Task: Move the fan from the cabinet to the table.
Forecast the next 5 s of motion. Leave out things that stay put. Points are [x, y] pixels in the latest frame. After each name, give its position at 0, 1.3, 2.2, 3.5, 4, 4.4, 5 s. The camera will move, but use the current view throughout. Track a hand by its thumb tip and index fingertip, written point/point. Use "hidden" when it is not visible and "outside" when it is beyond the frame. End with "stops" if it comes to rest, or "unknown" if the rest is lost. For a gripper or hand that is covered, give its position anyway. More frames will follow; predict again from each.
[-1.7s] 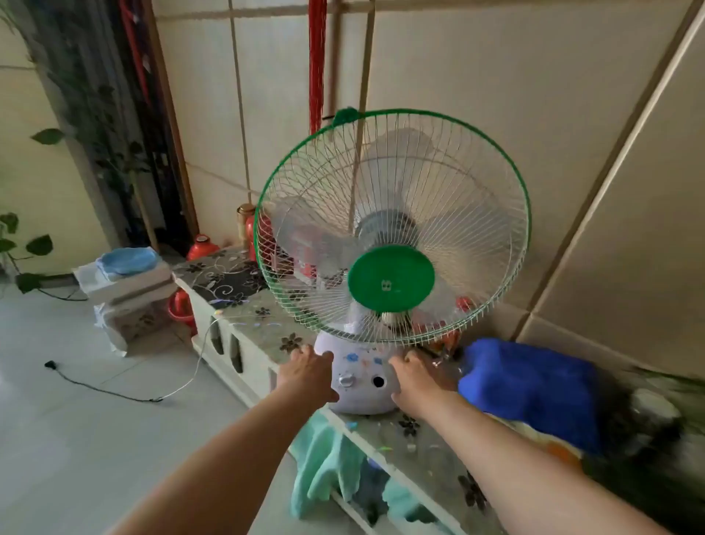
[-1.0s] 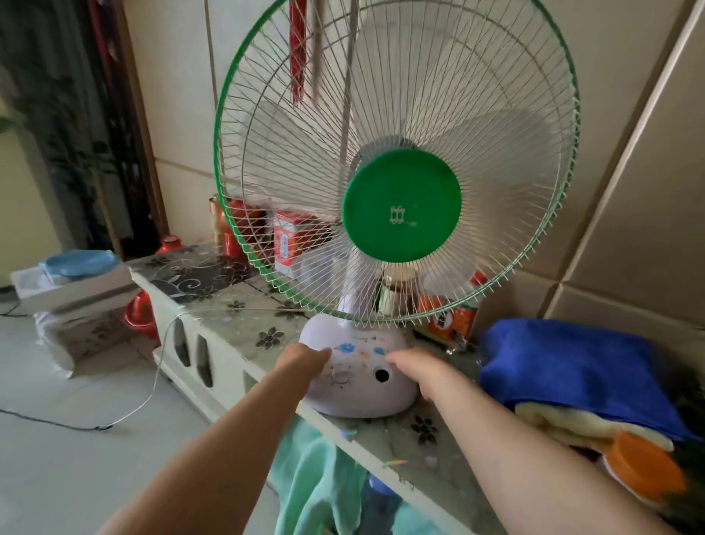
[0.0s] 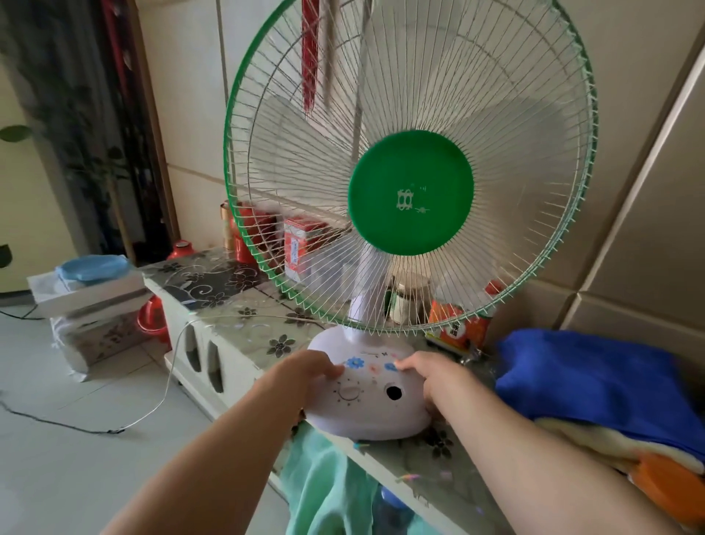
green and white desk fan: [403, 212] [349, 8] hidden hidden hidden hidden hidden
left hand: [342, 373]/[318, 372] [280, 247]/[246, 284] unknown
right hand: [392, 371]/[392, 370] [352, 223]/[356, 233] unknown

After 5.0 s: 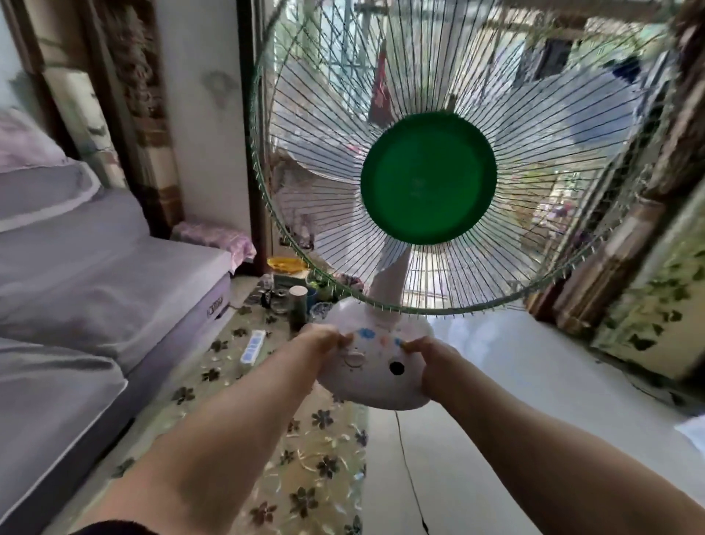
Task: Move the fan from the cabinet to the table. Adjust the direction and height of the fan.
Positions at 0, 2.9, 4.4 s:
green and white desk fan: [425, 193] [317, 406] [99, 521]
black and white power cord with plug: [410, 480] outside outside
left hand: [354, 343]/[340, 346] [261, 489]/[256, 477] outside/[158, 486]
right hand: [394, 350]/[409, 354] [290, 511]/[308, 530] outside

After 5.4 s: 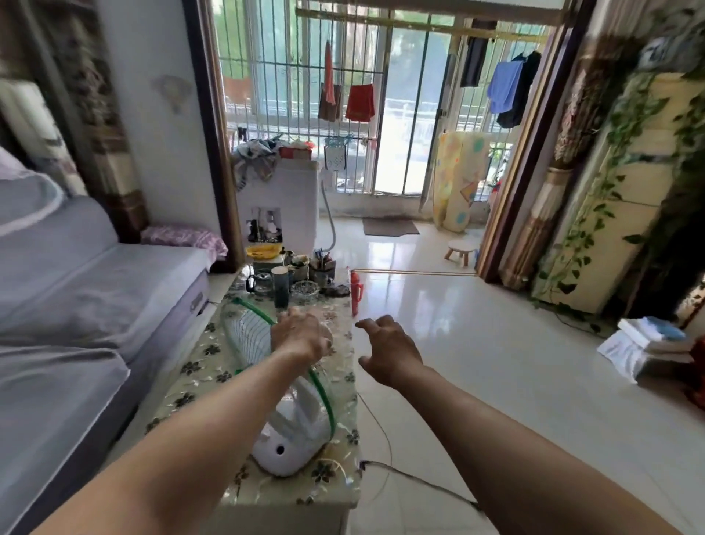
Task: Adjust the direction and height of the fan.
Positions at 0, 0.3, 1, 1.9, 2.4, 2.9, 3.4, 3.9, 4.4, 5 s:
green and white desk fan: [283, 386] [304, 359] [320, 345] [280, 362] [284, 353] [277, 364] [289, 351] [317, 348] [310, 345] [319, 335]
left hand: [326, 339]/[312, 323] [327, 317]/[315, 302] [329, 335]/[302, 317] [299, 336]/[294, 319] [302, 338]/[294, 319] [302, 341]/[294, 321] [306, 341]/[295, 321] [359, 355]/[339, 358] [350, 345]/[329, 355] [348, 333]/[337, 349]
right hand: [360, 356]/[356, 319] [367, 325]/[358, 296] [352, 331]/[334, 315] [310, 373]/[308, 375] unknown

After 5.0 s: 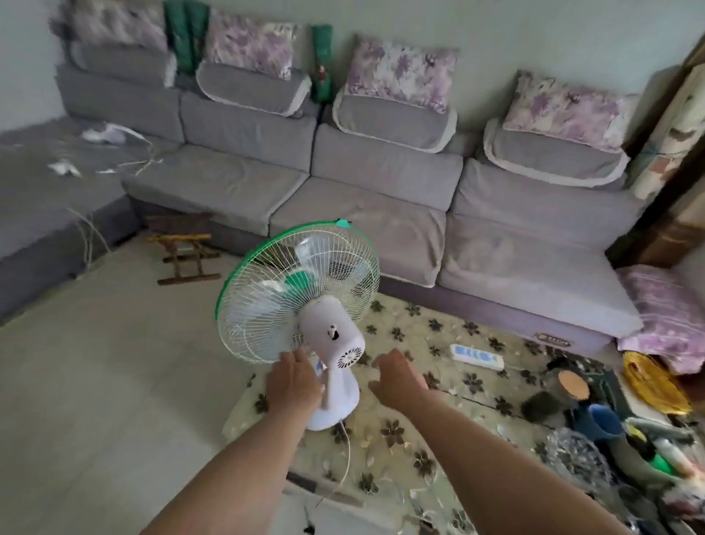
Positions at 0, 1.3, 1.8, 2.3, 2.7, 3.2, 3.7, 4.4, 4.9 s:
green and white desk fan: [308, 320] [308, 313] [347, 307] [416, 308] [428, 312] [421, 310] stops
black and white power cord with plug: [334, 491] [334, 491] [334, 491] [334, 491] [334, 491] [334, 491] [334, 491] [406, 452] [410, 432]
left hand: [322, 380]/[296, 353] [345, 376]/[318, 365] [361, 372]/[343, 357] [417, 369]/[399, 347] [420, 370]/[404, 347] [417, 368]/[403, 352] [416, 371]/[402, 356] [380, 420]/[382, 418] [382, 429]/[384, 420]
right hand: [375, 379]/[374, 365] [325, 367]/[337, 350] [347, 361]/[359, 351] [398, 355]/[413, 339] [408, 351]/[417, 342] [402, 353]/[417, 342] [405, 356]/[417, 350] [399, 423]/[398, 417] unknown

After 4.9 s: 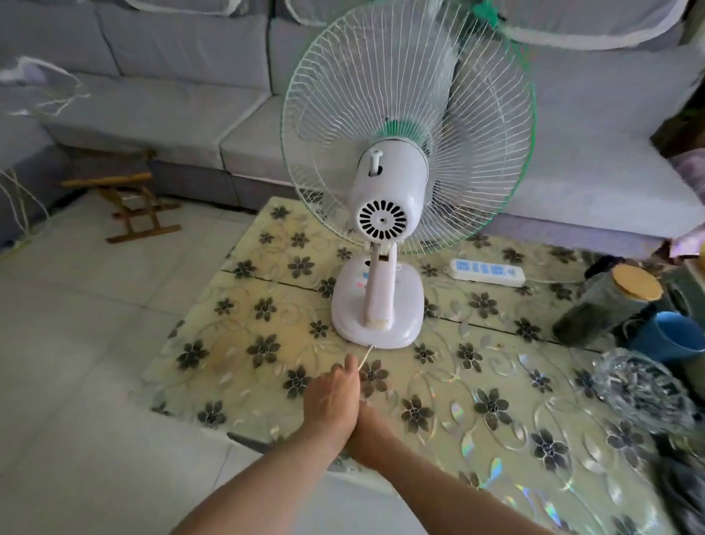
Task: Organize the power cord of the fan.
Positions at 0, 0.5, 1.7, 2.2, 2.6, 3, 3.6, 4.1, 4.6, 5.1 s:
black and white power cord with plug: [359, 370] outside hidden hidden hidden hidden hidden hidden hidden hidden
left hand: [344, 374]/[348, 360] [358, 426]/[367, 393] [480, 330]/[514, 319] [597, 228]/[599, 232] [522, 287]/[510, 239] outside unknown

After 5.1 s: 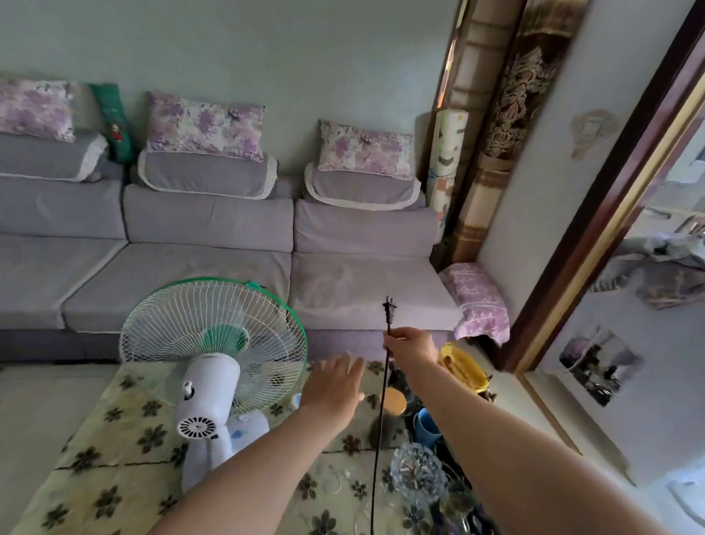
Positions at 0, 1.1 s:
black and white power cord with plug: [382, 408] [366, 319]
left hand: [360, 390]/[359, 357] [337, 341]/[333, 331]

